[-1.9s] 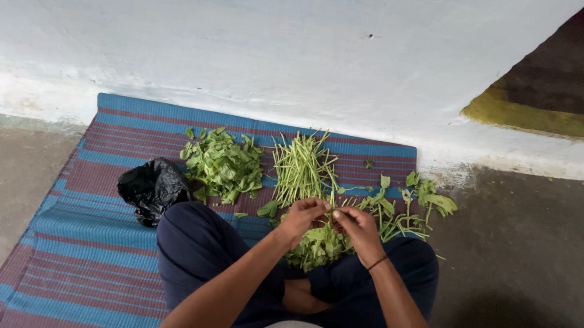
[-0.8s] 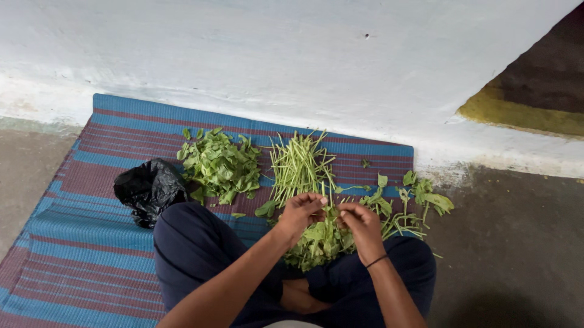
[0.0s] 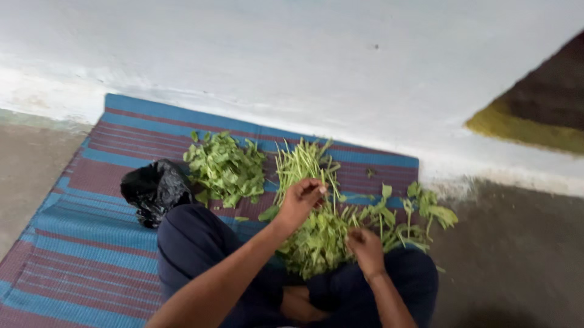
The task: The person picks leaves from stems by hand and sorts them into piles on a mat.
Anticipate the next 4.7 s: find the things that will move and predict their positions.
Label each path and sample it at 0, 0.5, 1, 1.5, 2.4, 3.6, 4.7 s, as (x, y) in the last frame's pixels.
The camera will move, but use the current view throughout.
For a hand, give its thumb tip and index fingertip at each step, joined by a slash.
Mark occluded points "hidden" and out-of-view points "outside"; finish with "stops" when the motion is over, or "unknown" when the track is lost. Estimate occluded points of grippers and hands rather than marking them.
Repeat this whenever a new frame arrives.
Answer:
pile of plucked green leaves: (226, 169) (226, 169) (226, 169) (226, 169) (226, 169) (223, 161) (198, 155)
left hand: (323, 189)/(324, 189) (269, 197)/(264, 195) (355, 252)/(355, 221) (358, 229)/(351, 220) (273, 223)/(269, 215) (236, 205)/(253, 184) (231, 173)/(236, 151)
right hand: (349, 237)/(348, 236) (344, 237)/(344, 238) (339, 216)/(318, 216) (333, 195)/(329, 202) (365, 227)/(363, 228) (357, 233)/(355, 235) (358, 235)/(355, 238)

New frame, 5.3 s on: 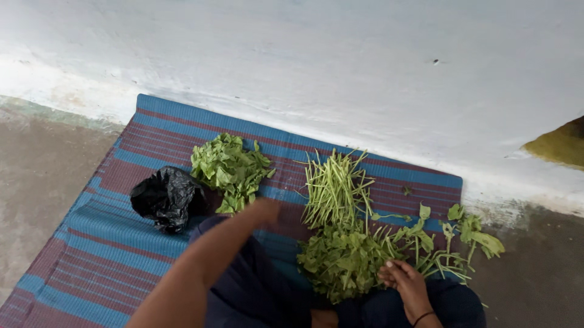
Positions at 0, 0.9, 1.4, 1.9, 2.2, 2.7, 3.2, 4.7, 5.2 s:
leafy green sprig: (420, 223) (420, 223) (420, 223) (424, 220) (417, 223) (383, 231) (371, 231) (357, 233) (374, 240)
left hand: (274, 222)/(272, 216) (310, 179)/(309, 172) (452, 297)/(463, 283) outside (377, 215)/(380, 219) (373, 246)/(369, 244) (362, 241)/(350, 243) (355, 238)/(355, 233) (358, 241)/(363, 243)
right hand: (391, 261)/(387, 261) (413, 233)/(415, 231) (430, 228)/(454, 218) (427, 214)/(430, 211) (423, 217)/(420, 224) (394, 234)/(395, 233) (384, 239)/(384, 235) (376, 244)/(371, 242) (380, 243)/(373, 248)

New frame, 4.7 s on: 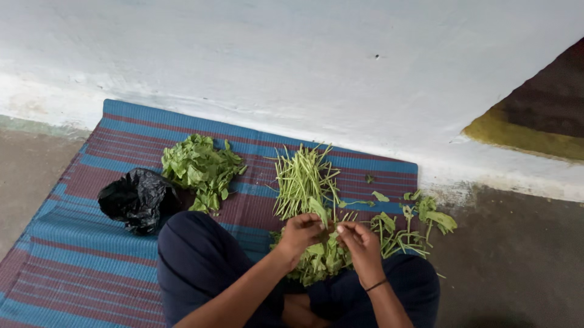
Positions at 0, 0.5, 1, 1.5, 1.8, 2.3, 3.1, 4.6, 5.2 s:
leafy green sprig: (324, 219) (339, 224) (340, 221) (339, 227) (340, 226) (343, 226) (345, 229) (338, 226) (333, 233)
left hand: (322, 223)/(322, 219) (324, 226)/(329, 227) (329, 230)/(331, 225) (323, 227)/(325, 223) (325, 227)/(325, 222) (333, 230)/(337, 231) (336, 234)/(333, 229) (331, 228)/(329, 224) (339, 226)/(342, 228)
right hand: (341, 227)/(336, 226) (344, 226)/(339, 232) (351, 221)/(343, 226) (343, 228)/(335, 227) (348, 226)/(343, 229) (347, 231)/(342, 231) (351, 236)/(346, 236) (339, 236)/(340, 222) (336, 241)/(334, 240)

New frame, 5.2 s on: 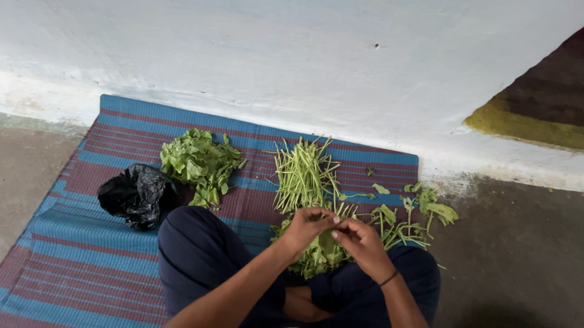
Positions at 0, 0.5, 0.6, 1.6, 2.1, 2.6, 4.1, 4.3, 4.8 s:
leafy green sprig: (331, 228) (312, 180) (315, 177) hidden hidden hidden hidden hidden hidden
small green leaf with stalk: hidden hidden hidden hidden hidden hidden (348, 252) (335, 233) (347, 227)
left hand: (338, 220)/(340, 222) (310, 170)/(308, 175) (312, 168)/(311, 171) (294, 165)/(293, 168) (332, 201)/(327, 205) (309, 157)/(308, 162) (288, 209)/(289, 210) (302, 219)/(308, 201) (324, 216)/(326, 211)
right hand: (334, 235)/(333, 234) (310, 280)/(312, 276) (316, 274)/(318, 270) (352, 230)/(348, 229) (338, 210)/(335, 207) (339, 244)/(334, 240) (347, 241)/(342, 238) (341, 227)/(335, 226) (351, 214)/(344, 216)

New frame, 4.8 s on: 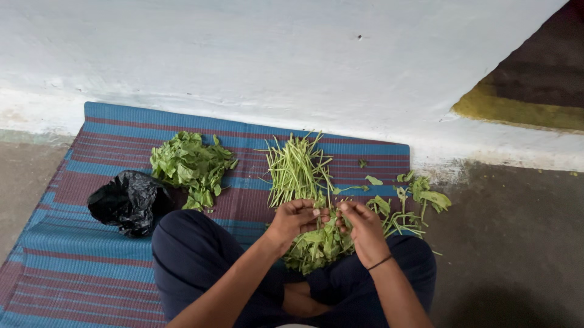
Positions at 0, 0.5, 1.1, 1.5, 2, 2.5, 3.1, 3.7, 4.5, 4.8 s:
small green leaf with stalk: (340, 219) (367, 221) (215, 170) hidden hidden hidden hidden hidden hidden hidden
bunch of leafy stalks: (397, 218) (397, 218) (397, 218) (397, 218) (397, 218) (393, 205) (407, 185) (390, 193) (385, 193) (385, 193)
thick pale green stalk: hidden hidden hidden hidden hidden hidden (403, 181) (381, 199) (373, 195) (358, 189)
left hand: (317, 210)/(319, 204) (315, 214)/(307, 203) (226, 168)/(229, 163) (238, 165)/(220, 151) (320, 254)/(326, 225) (319, 249)/(327, 226) (318, 251)/(326, 227) (318, 253)/(326, 227) (356, 214)/(356, 209) (323, 208)/(325, 207)
right hand: (343, 206)/(337, 208) (377, 205)/(364, 207) (360, 216)/(356, 213) (354, 215)/(347, 218) (398, 202)/(404, 201) (373, 224)/(392, 199) (403, 190)/(399, 179) (404, 186)/(407, 197) (411, 178)/(398, 183) (417, 191)/(413, 191)

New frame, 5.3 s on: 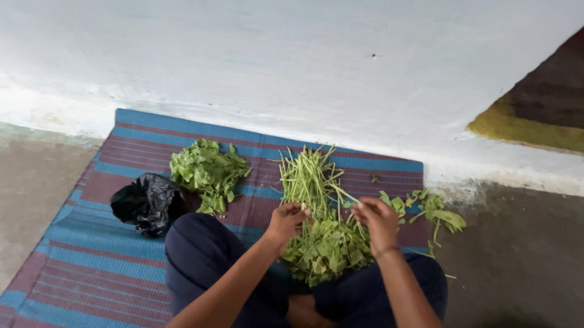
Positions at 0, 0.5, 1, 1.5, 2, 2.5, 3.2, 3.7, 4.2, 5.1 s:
thick pale green stalk: (348, 196) (325, 213) (334, 219) (370, 224) (322, 221) (342, 222) (364, 230) (352, 214) (341, 213) (334, 193)
left hand: (308, 210)/(307, 210) (311, 208)/(312, 205) (324, 215)/(328, 209) (305, 221)/(307, 215) (313, 214)/(315, 206) (308, 212)/(318, 209) (307, 227)/(312, 225) (358, 218)/(361, 220) (339, 201)/(339, 208) (341, 193)/(344, 198)
right hand: (362, 205)/(361, 200) (334, 211)/(334, 206) (343, 226)/(341, 222) (378, 228)/(375, 225) (331, 219)/(326, 218) (351, 235)/(348, 230) (373, 238)/(370, 234) (359, 224)/(349, 220) (363, 227)/(352, 222) (371, 225)/(361, 220)

